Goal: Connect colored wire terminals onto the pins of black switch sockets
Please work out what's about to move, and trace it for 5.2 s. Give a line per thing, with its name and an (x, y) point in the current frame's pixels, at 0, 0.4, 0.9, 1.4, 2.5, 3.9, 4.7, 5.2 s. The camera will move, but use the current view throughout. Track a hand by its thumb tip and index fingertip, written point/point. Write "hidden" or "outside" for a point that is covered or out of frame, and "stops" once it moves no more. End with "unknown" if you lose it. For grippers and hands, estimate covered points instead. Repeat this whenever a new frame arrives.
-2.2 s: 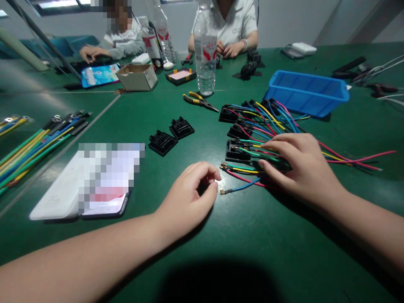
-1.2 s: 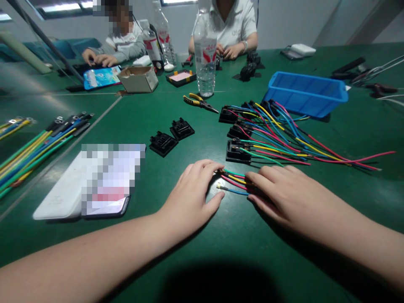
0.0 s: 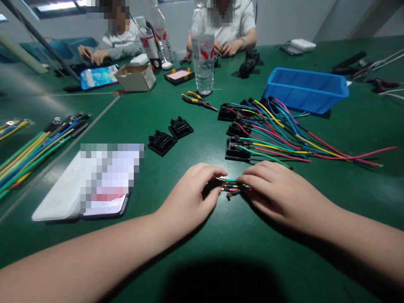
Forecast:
black switch socket: (162, 143) (162, 143) (162, 143) (162, 143) (169, 156) (211, 191) (227, 202) (229, 203)
small bunch of colored wires: (234, 185) (234, 185) (235, 185) (240, 177) stops
left hand: (219, 188)/(227, 179) (217, 187)/(225, 178) (219, 190)/(228, 182) (217, 184)/(219, 171) (206, 175)/(203, 157) (203, 199)/(223, 165) (226, 202)/(230, 166) (225, 195)/(231, 173)
right hand: (248, 193)/(239, 186) (251, 189)/(240, 187) (252, 189)/(240, 187) (253, 183)/(245, 180) (252, 183)/(245, 180) (254, 182)/(246, 179) (254, 181)/(248, 180) (255, 181)/(250, 182)

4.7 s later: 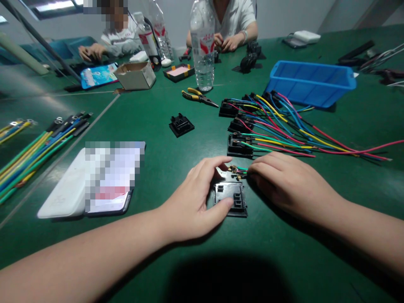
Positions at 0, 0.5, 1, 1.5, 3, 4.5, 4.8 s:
small bunch of colored wires: (242, 173) (244, 172) (245, 173) (246, 174) (253, 175) stops
yellow wire with terminal: hidden (247, 172) (249, 174) (249, 176) (247, 190) (251, 199) (251, 199)
left hand: (228, 199)/(232, 162) (227, 191)/(233, 170) (228, 191)/(234, 177) (229, 192)/(234, 176) (229, 192)/(238, 191) (232, 201)/(233, 190) (234, 201)/(233, 191)
right hand: (257, 177)/(250, 176) (258, 177)/(252, 178) (258, 177)/(254, 179) (258, 182)/(254, 181) (257, 195)/(245, 194) (262, 205)/(252, 204) (262, 205)/(253, 205)

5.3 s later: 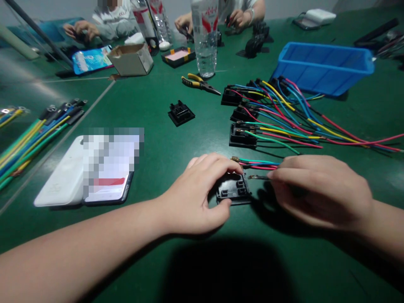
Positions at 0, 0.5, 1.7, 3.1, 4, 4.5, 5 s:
yellow wire with terminal: (265, 178) (256, 180) (259, 184) (251, 191) stops
left hand: (228, 201)/(242, 178) (219, 195)/(240, 169) (217, 194)/(241, 170) (217, 193)/(237, 171) stops
right hand: (271, 190)/(263, 182) (270, 192)/(255, 183) (267, 191)/(261, 192) (263, 197)/(251, 194) (262, 198)/(253, 195) (264, 199)/(243, 194) (265, 200)/(242, 196)

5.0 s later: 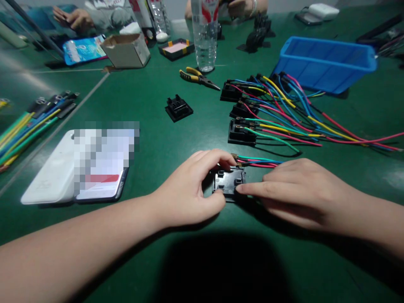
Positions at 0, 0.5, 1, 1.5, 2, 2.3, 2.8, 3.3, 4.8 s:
black switch socket: (229, 183) (228, 183) (229, 183) (228, 182) (228, 182) (229, 186) (229, 198) (231, 207) (232, 197)
small bunch of colored wires: (256, 162) (256, 162) (256, 162) (256, 162) (256, 162) (256, 162) (250, 160) (247, 161) (251, 162)
yellow wire with terminal: (247, 190) hidden hidden hidden (256, 188) (266, 193) (273, 205) (284, 224) (281, 215)
left hand: (217, 190)/(234, 169) (218, 190)/(235, 169) (218, 190)/(234, 169) (219, 190)/(236, 170) (219, 191)/(236, 171) (218, 192)/(239, 175) (216, 206)/(243, 187) (218, 212)/(244, 198) (218, 170)/(222, 169)
right hand: (264, 198)/(240, 194) (261, 197)/(238, 190) (258, 201)/(236, 195) (260, 196)/(243, 192) (256, 201)/(242, 196) (273, 163)/(260, 159) (260, 165)/(252, 156) (255, 166)/(248, 160) (261, 168)/(256, 164)

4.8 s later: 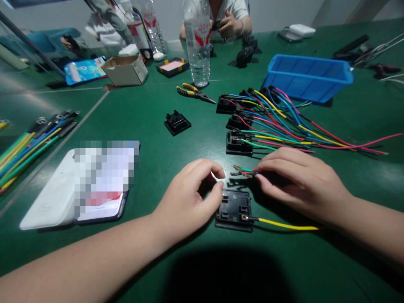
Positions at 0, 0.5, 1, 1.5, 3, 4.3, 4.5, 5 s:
small bunch of colored wires: (250, 173) (246, 180) (245, 180) (245, 175) (250, 167) (247, 168) (248, 169) (252, 167)
red wire with terminal: hidden (245, 182) (244, 182) (245, 180) (236, 172) (251, 186) stops
left hand: (219, 183)/(223, 182) (228, 186)/(233, 185) (225, 186)/(231, 186) (223, 183)/(229, 183) (207, 162)/(210, 165) (218, 174)/(222, 177) stops
right hand: (259, 178)/(255, 175) (258, 185)/(251, 181) (259, 186)/(248, 181) (260, 182)/(250, 176) (256, 185)/(259, 184) (256, 175)/(250, 174) (256, 176)/(253, 176) (261, 176)/(259, 176)

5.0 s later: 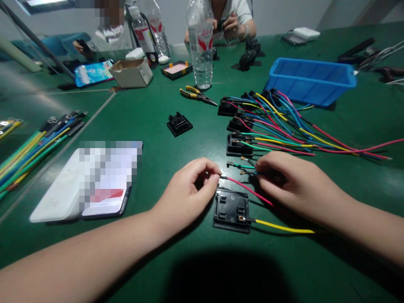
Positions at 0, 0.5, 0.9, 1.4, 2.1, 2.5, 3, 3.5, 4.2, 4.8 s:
black switch socket: (231, 210) (231, 210) (231, 210) (231, 210) (231, 210) (231, 210) (234, 210) (236, 191) stops
small bunch of colored wires: (250, 169) (253, 169) (247, 170) (247, 170) (264, 165) stops
yellow wire with terminal: (280, 228) (280, 228) (280, 228) (280, 228) (280, 228) (280, 228) (280, 228) (257, 187) (254, 188) (258, 187)
red wire with terminal: (247, 189) (247, 188) (249, 195) (249, 194) (245, 184) (248, 173) stops
red wire with terminal: hidden hidden (247, 183) (248, 182) (257, 165) (270, 164) (279, 169) (255, 191) (252, 193) (252, 194)
left hand: (217, 177)/(221, 179) (216, 176)/(220, 180) (216, 177)/(220, 178) (216, 177)/(220, 179) (215, 173)/(218, 176) (221, 182)/(217, 169) (220, 218)/(231, 201) (230, 201)/(233, 184) (222, 204)/(235, 202) (217, 205)/(231, 210)
right hand: (259, 178)/(258, 179) (263, 174)/(251, 165) (252, 188)/(254, 184) (253, 183)/(247, 181) (259, 174)/(259, 175) (274, 174)/(272, 171) (276, 178)/(264, 170) (267, 198)/(259, 197) (262, 200)/(258, 201) (262, 201)/(259, 203)

